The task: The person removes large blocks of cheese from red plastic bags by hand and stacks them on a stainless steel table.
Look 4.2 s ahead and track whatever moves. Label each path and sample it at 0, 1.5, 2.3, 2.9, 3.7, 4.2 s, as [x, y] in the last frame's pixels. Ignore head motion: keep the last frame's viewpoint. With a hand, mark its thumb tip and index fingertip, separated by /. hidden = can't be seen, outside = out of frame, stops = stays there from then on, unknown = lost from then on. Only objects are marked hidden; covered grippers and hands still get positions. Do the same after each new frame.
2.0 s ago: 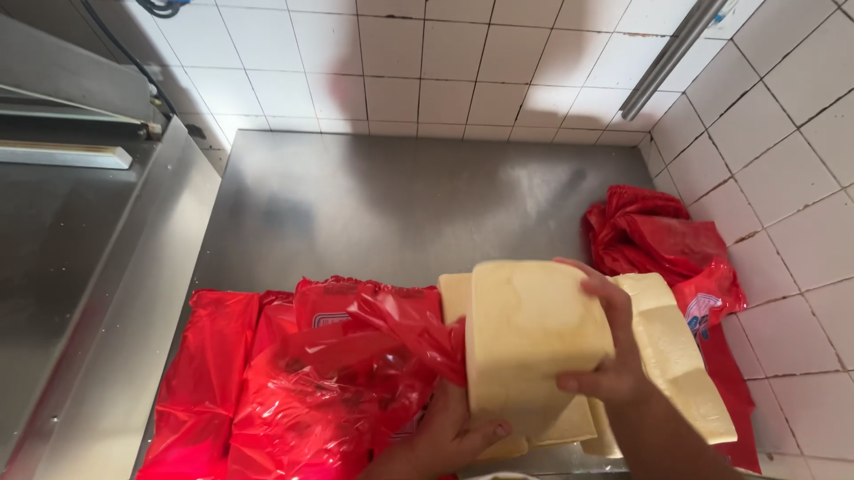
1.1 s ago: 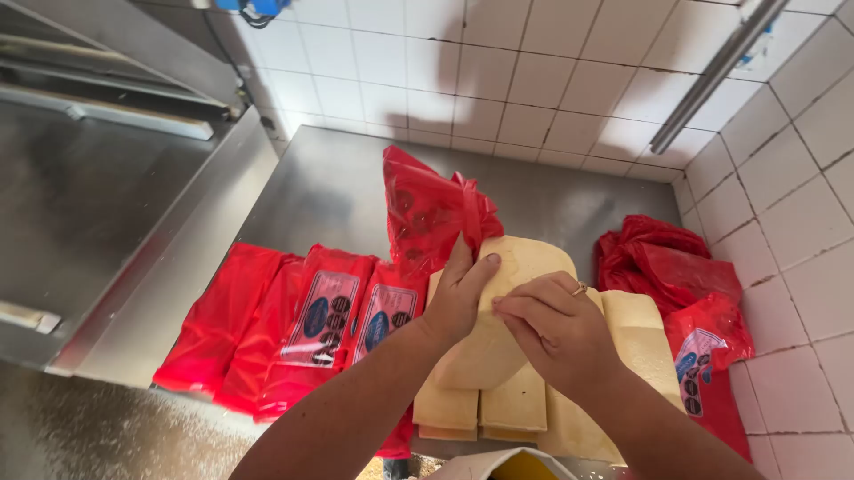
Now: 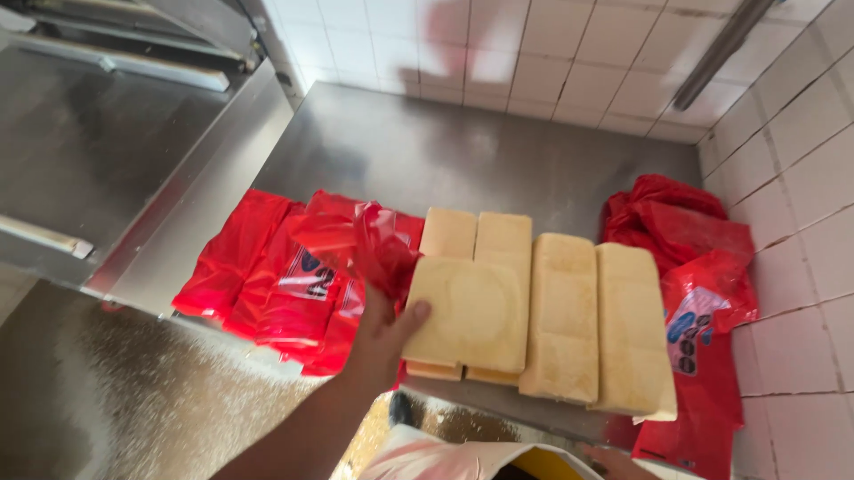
pale yellow cheese block: [467, 315] [494, 267] [408, 267] [473, 267] [457, 308] hidden
red plastic bag: [363, 251] [429, 159] [413, 180] [507, 202] [477, 244] [486, 274]
left hand: [429, 305]/[406, 254] [528, 235]/[492, 170] [392, 239]/[399, 194] [462, 235]/[447, 219] [437, 302]/[415, 292] [422, 352]/[415, 330]
right hand: outside/[579, 471] [570, 254]/[583, 216] [477, 221]/[472, 158] [532, 203]/[554, 207] [520, 304]/[538, 300] [491, 351]/[484, 328]

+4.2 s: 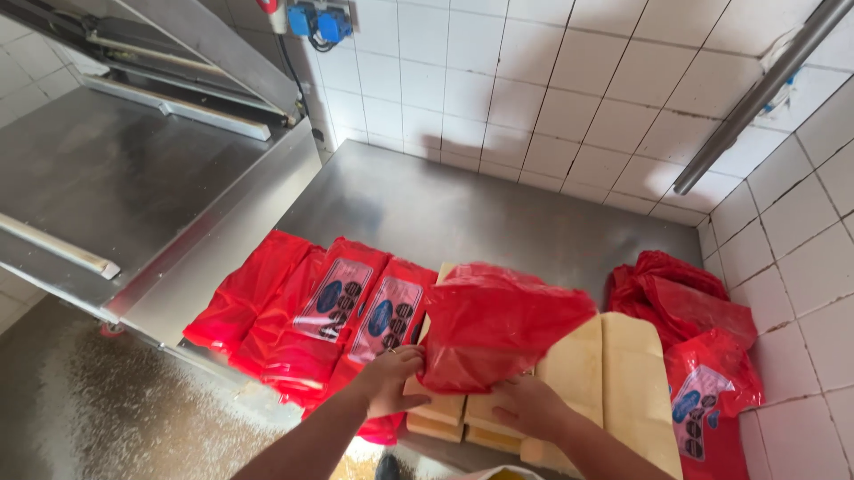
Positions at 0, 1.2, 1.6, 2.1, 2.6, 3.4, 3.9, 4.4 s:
red plastic bag: [496, 327] [323, 308] [255, 286] [277, 286] stops
red plastic bag: [707, 407] [707, 407] [707, 407] [707, 407] [689, 431] [749, 472] outside outside
left hand: [430, 398]/[424, 375] [300, 328]/[293, 293] [246, 275]/[247, 275] [322, 285]/[310, 263] [427, 406]/[423, 371] outside/[610, 434] outside outside
right hand: [497, 406]/[490, 381] [320, 354]/[334, 328] [267, 337]/[271, 328] [609, 357]/[613, 354] [644, 478]/[660, 463] [699, 463]/[705, 449] outside/[684, 478] outside/[741, 477]

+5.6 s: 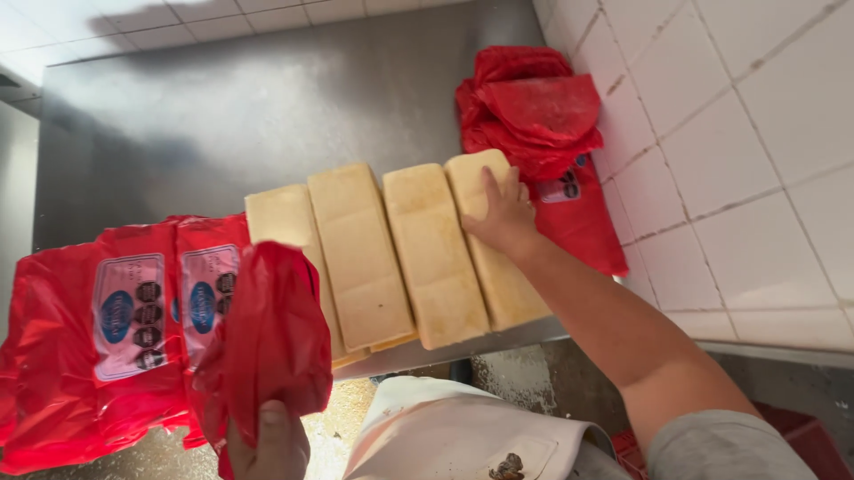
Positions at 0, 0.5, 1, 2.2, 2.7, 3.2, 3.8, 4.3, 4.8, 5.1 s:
pale yellow cheese block: [496, 243] [494, 247] [492, 237] [500, 226] [478, 269] [516, 282] [515, 287] [517, 353] hidden hidden
red plastic bag: [267, 344] [250, 361] [290, 331] [381, 202] [444, 161] [482, 173] [546, 162] [558, 228] [509, 231] [530, 246]
left hand: [272, 405]/[245, 386] [280, 392]/[254, 371] [324, 339]/[319, 321] [506, 200]/[451, 190] [464, 215]/[444, 139] [528, 275]/[501, 177] [489, 244]/[466, 219] [481, 341]/[472, 321] [431, 325]/[421, 306] [483, 343]/[424, 235]
right hand: [463, 223]/[488, 170] [445, 186]/[488, 147] [477, 284]/[533, 211] [590, 168]/[539, 117] [572, 251]/[535, 202] [525, 139]/[537, 125] [577, 239]/[582, 203] [559, 304]/[571, 280] [507, 301]/[498, 283] [545, 298]/[532, 236]

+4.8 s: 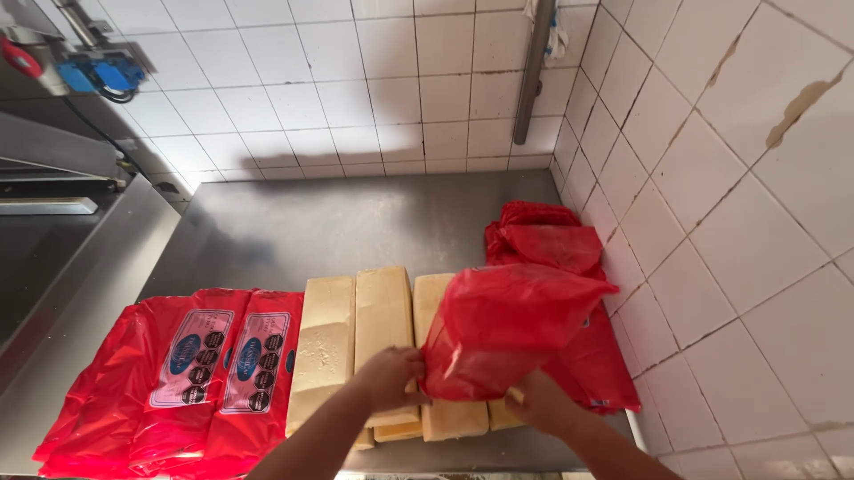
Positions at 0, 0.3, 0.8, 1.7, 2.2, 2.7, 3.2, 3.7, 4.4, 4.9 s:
red plastic bag: [507, 327] [512, 324] [514, 309] [125, 400] [22, 381] [91, 366] stops
red plastic bag: [595, 360] [595, 360] [595, 360] [595, 360] [595, 360] [595, 360] [595, 360] [595, 360] [516, 406] [509, 439]
left hand: [431, 400]/[425, 383] [466, 397]/[433, 307] [464, 389]/[440, 310] [83, 416]/[88, 403] [7, 373]/[26, 367] [123, 348]/[101, 308] [308, 382]/[298, 358] [382, 445]/[375, 412] [479, 439]/[478, 437] [456, 448]/[455, 434]
right hand: [502, 392]/[496, 374] [521, 368]/[517, 321] [491, 384]/[498, 336] [133, 406]/[147, 414] [45, 424]/[55, 417] [360, 441]/[362, 441] [570, 366]/[576, 355] [582, 360]/[579, 358] [536, 389]/[542, 360] [556, 401]/[567, 404]

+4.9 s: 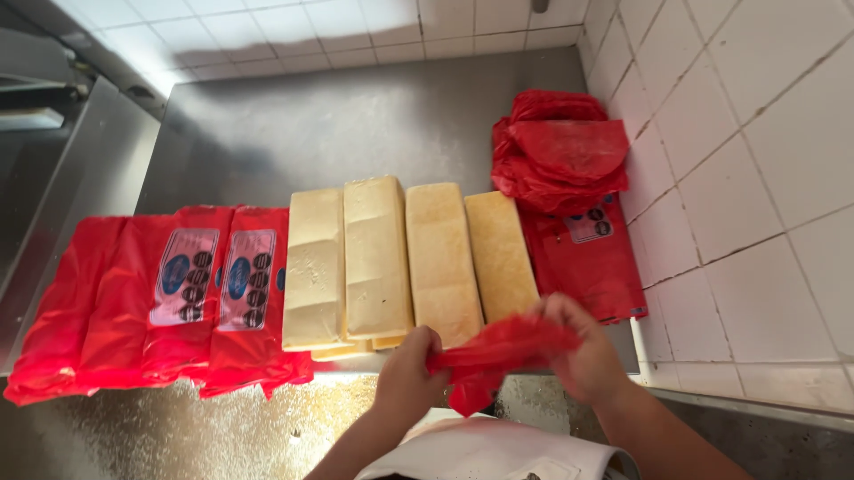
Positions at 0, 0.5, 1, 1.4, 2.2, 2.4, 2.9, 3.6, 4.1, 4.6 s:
pale yellow cheese block: [442, 261] [442, 261] [439, 263] [452, 282] [451, 222] [458, 224] [488, 224] [489, 224] [490, 222] [495, 218]
red plastic bag: [496, 353] [274, 387] [234, 390] [306, 325] [353, 161] [364, 168] [377, 182] stops
left hand: [434, 370]/[433, 357] [328, 469]/[334, 452] [296, 422]/[279, 401] [395, 362]/[388, 336] [463, 186]/[436, 168] [470, 180]/[443, 170] [500, 177]/[472, 169] [503, 179]/[474, 171] [501, 182]/[474, 172] [504, 190]/[476, 173]
right hand: [539, 332]/[550, 335] [513, 320]/[511, 311] [475, 300]/[467, 301] [478, 302]/[470, 303] [525, 313]/[521, 318] [504, 287]/[511, 272] [516, 227]/[518, 218] [523, 236]/[517, 231] [521, 239]/[516, 235] [519, 236]/[523, 237]

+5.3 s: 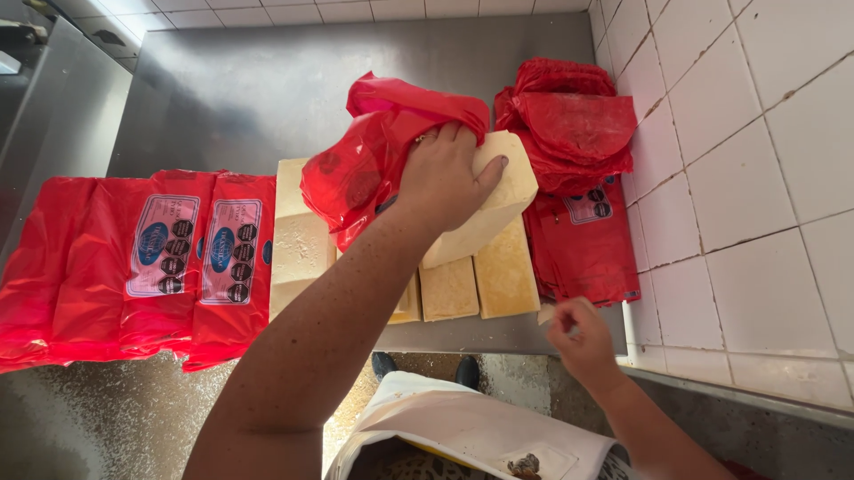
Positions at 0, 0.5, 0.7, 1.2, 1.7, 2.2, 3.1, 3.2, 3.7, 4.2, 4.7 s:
pale yellow cheese block: [488, 197] [483, 200] [486, 193] [483, 185] [468, 245] [491, 260] [499, 266] [499, 266] hidden hidden hidden
red plastic bag: [380, 149] [407, 121] [395, 121] [375, 142] [402, 160] [424, 188] [507, 190] [509, 203] [526, 226] [513, 216] [487, 216]
left hand: [502, 161]/[472, 142] [498, 226]/[477, 142] [513, 198]/[474, 144] [530, 141]/[463, 126] [435, 291]/[435, 217] [476, 279]/[488, 222] [454, 296]/[449, 239] [459, 278]/[445, 258] [429, 297]/[433, 267] [481, 280]/[472, 209] [425, 288]/[423, 243]
right hand: [551, 323]/[555, 323] [630, 459]/[628, 467] unknown

